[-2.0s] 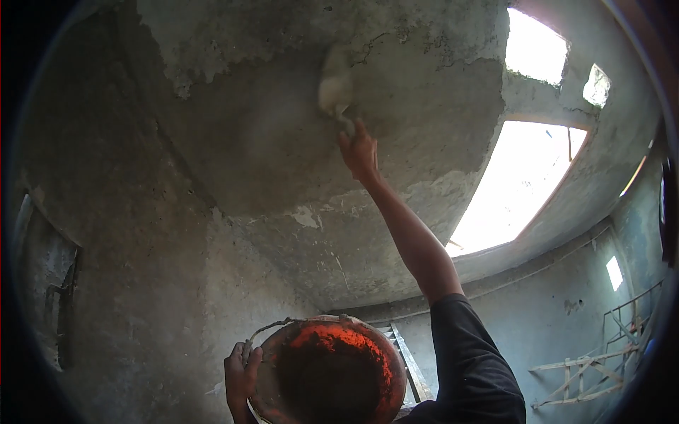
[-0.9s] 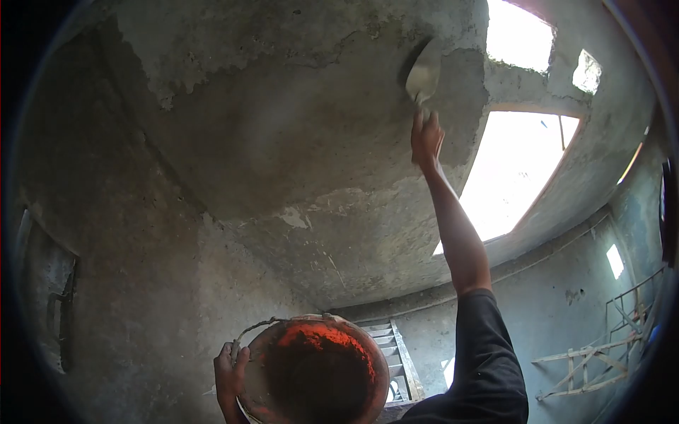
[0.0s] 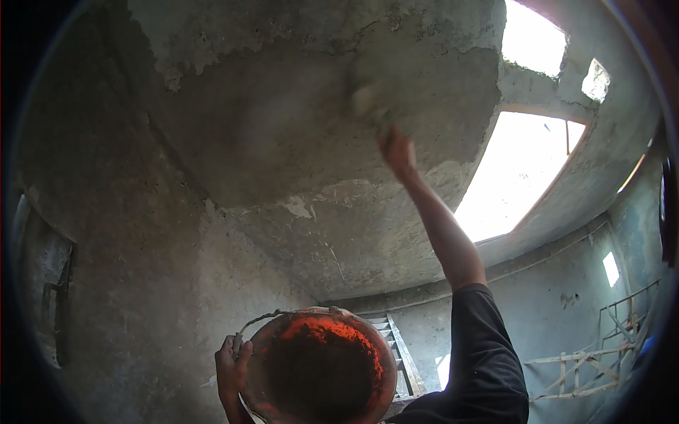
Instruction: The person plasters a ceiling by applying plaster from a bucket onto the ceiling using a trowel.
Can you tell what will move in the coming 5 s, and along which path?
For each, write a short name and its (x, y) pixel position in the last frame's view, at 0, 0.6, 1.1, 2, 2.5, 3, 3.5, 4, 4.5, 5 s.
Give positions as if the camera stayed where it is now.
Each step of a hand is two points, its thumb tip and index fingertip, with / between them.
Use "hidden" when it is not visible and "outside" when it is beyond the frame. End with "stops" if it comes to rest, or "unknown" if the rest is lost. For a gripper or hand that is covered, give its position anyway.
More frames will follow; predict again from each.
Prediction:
orange plaster bucket: (319, 368) (313, 387) (311, 403) (327, 399) (330, 384) (317, 371) (315, 366) stops
metal trowel: (367, 101) (368, 300) (358, 366) (377, 374) (392, 340) (471, 86) (450, 69) (468, 68) (425, 80) (402, 109)
left hand: (248, 343)/(242, 351) (243, 347)/(241, 349) (249, 351)/(255, 357) (264, 341)/(264, 347) (245, 340)/(247, 337) (233, 340)/(236, 352) stops
right hand: (378, 134)/(388, 135) (416, 300)/(405, 278) (399, 353)/(404, 348) (422, 367)/(415, 357) (437, 356)/(425, 343) (463, 136)/(459, 127) (443, 113)/(455, 98) (457, 107)/(471, 92) (427, 127)/(438, 109) (413, 154)/(420, 134)

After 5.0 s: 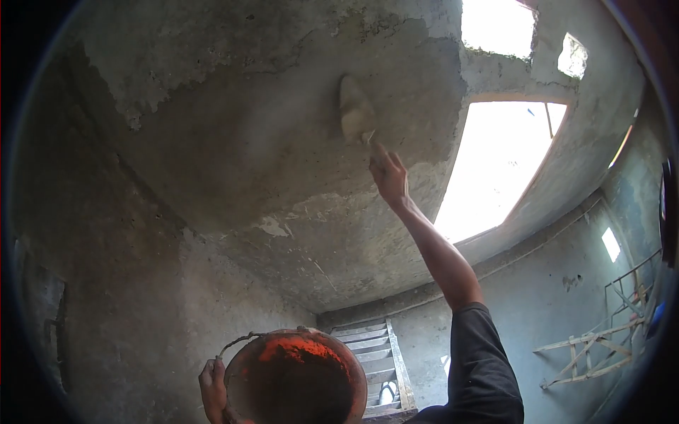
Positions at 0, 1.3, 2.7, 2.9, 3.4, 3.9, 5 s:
metal trowel: (358, 117) (352, 101) (354, 53) (402, 48) (303, 145) (421, 63) (403, 79)
right hand: (375, 162)/(380, 140) (371, 151)/(377, 129) (360, 108)/(371, 85) (394, 93)/(409, 73) (335, 177)/(335, 161) (417, 99)/(431, 88) (407, 123)/(418, 108)

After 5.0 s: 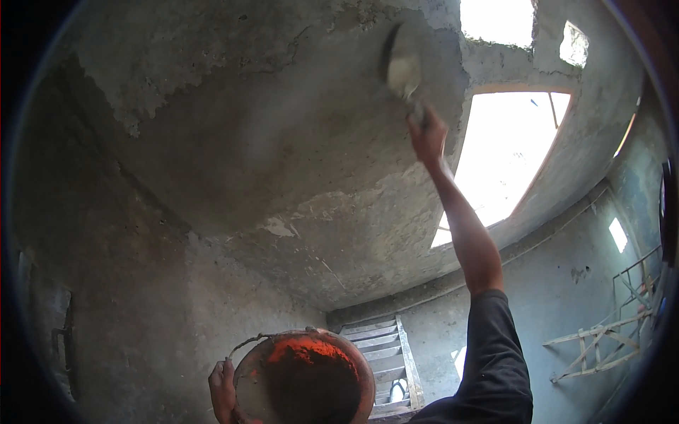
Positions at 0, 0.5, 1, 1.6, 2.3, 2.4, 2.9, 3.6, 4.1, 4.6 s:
orange plaster bucket: (304, 384) (304, 383) (304, 384) (303, 385) (303, 384) (304, 384) (304, 383) (303, 385) (308, 401) outside
metal trowel: (403, 72) (340, 127) (383, 110) (369, 103) (391, 115) (413, 87) (351, 147) (394, 108) (391, 281) (357, 400)
left hand: (226, 362)/(232, 374) (226, 361)/(231, 373) (226, 361)/(231, 373) (226, 362)/(231, 373) (226, 361)/(232, 372) (226, 361)/(231, 372) (226, 361)/(231, 373) (225, 362)/(231, 374) (219, 374)/(227, 378) (227, 382)/(238, 389)
right hand: (409, 117)/(420, 102) (370, 157)/(373, 139) (398, 147)/(407, 132) (397, 138)/(402, 122) (402, 155)/(409, 139) (414, 132)/(423, 118) (384, 171)/(389, 155) (407, 146)/(415, 148) (428, 332)/(424, 309) (406, 392)/(390, 377)

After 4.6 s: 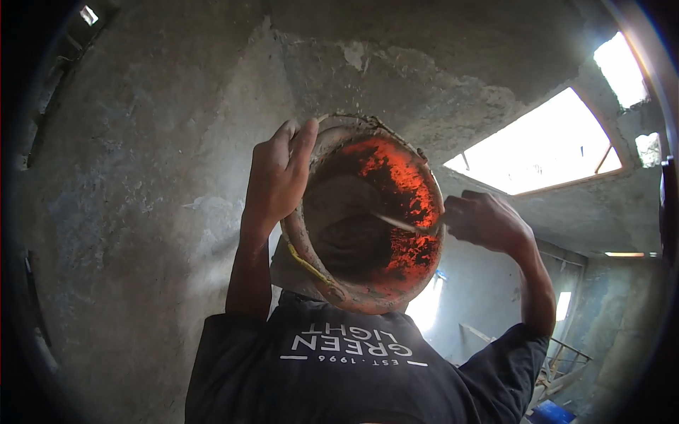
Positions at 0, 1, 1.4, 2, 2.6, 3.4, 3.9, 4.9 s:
orange plaster bucket: (363, 215) (374, 226) (371, 217) (320, 197) stops
metal trowel: (401, 224) (398, 243) (441, 207) (586, 69) (551, 56) (559, 40) (550, 33) (568, 56)
left hand: (312, 123)/(301, 147) (347, 120)/(325, 143) (315, 117)/(304, 128) (254, 130)/(253, 146) (256, 134)/(253, 147) (253, 132)/(251, 145) (256, 131)/(253, 147) (258, 129)/(257, 144)
right hand: (455, 232)/(451, 209) (449, 248)/(442, 236) (481, 241)/(469, 229) (567, 90)/(571, 87) (536, 82)/(551, 80) (538, 64)/(553, 62) (538, 65)/(552, 62) (546, 71)/(558, 70)

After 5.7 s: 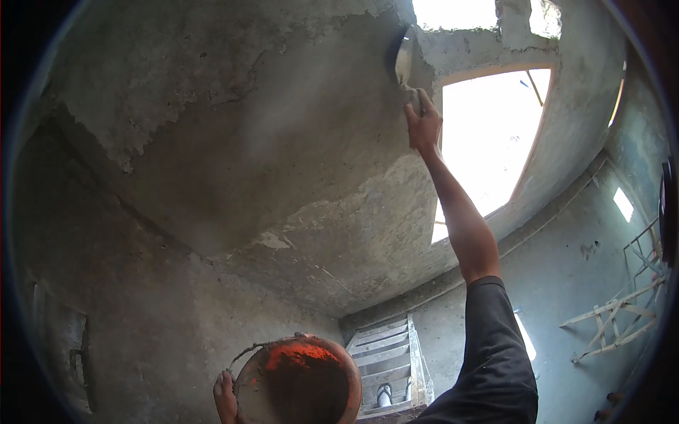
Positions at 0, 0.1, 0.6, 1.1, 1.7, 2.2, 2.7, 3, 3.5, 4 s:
metal trowel: (404, 65) (382, 70) (402, 61) (408, 58) (381, 101) (392, 47) (406, 50) (362, 59) (393, 60) (402, 55)
right hand: (406, 106)/(418, 90) (394, 114)/(403, 95) (405, 100)/(416, 84) (411, 102)/(419, 88) (393, 142)/(401, 121) (396, 78)/(407, 64) (407, 88)/(416, 75) (375, 103)/(381, 82) (392, 98)/(403, 84) (400, 93)/(409, 78)

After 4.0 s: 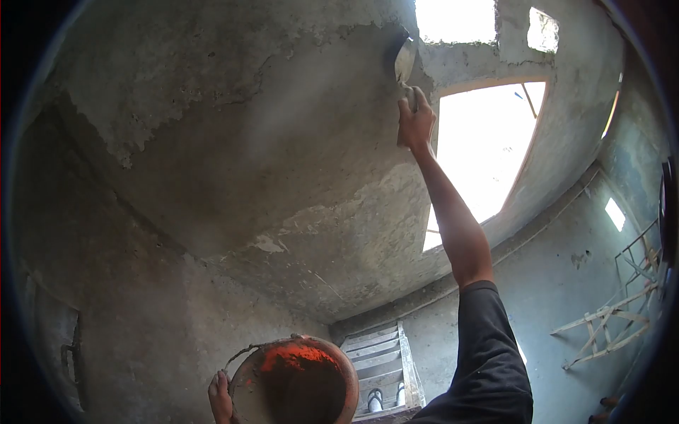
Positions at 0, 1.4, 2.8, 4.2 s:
orange plaster bucket: (294, 386) (296, 388) (296, 388) (297, 419)
metal trowel: (404, 67) (388, 70) (334, 76) (349, 383)
left hand: (218, 373)/(224, 373) (218, 374)/(228, 383) (218, 374)/(227, 384) (251, 365)/(259, 371)
right hand: (400, 103)/(410, 89) (381, 103)/(393, 93) (348, 120)/(361, 105) (396, 376)/(376, 369)

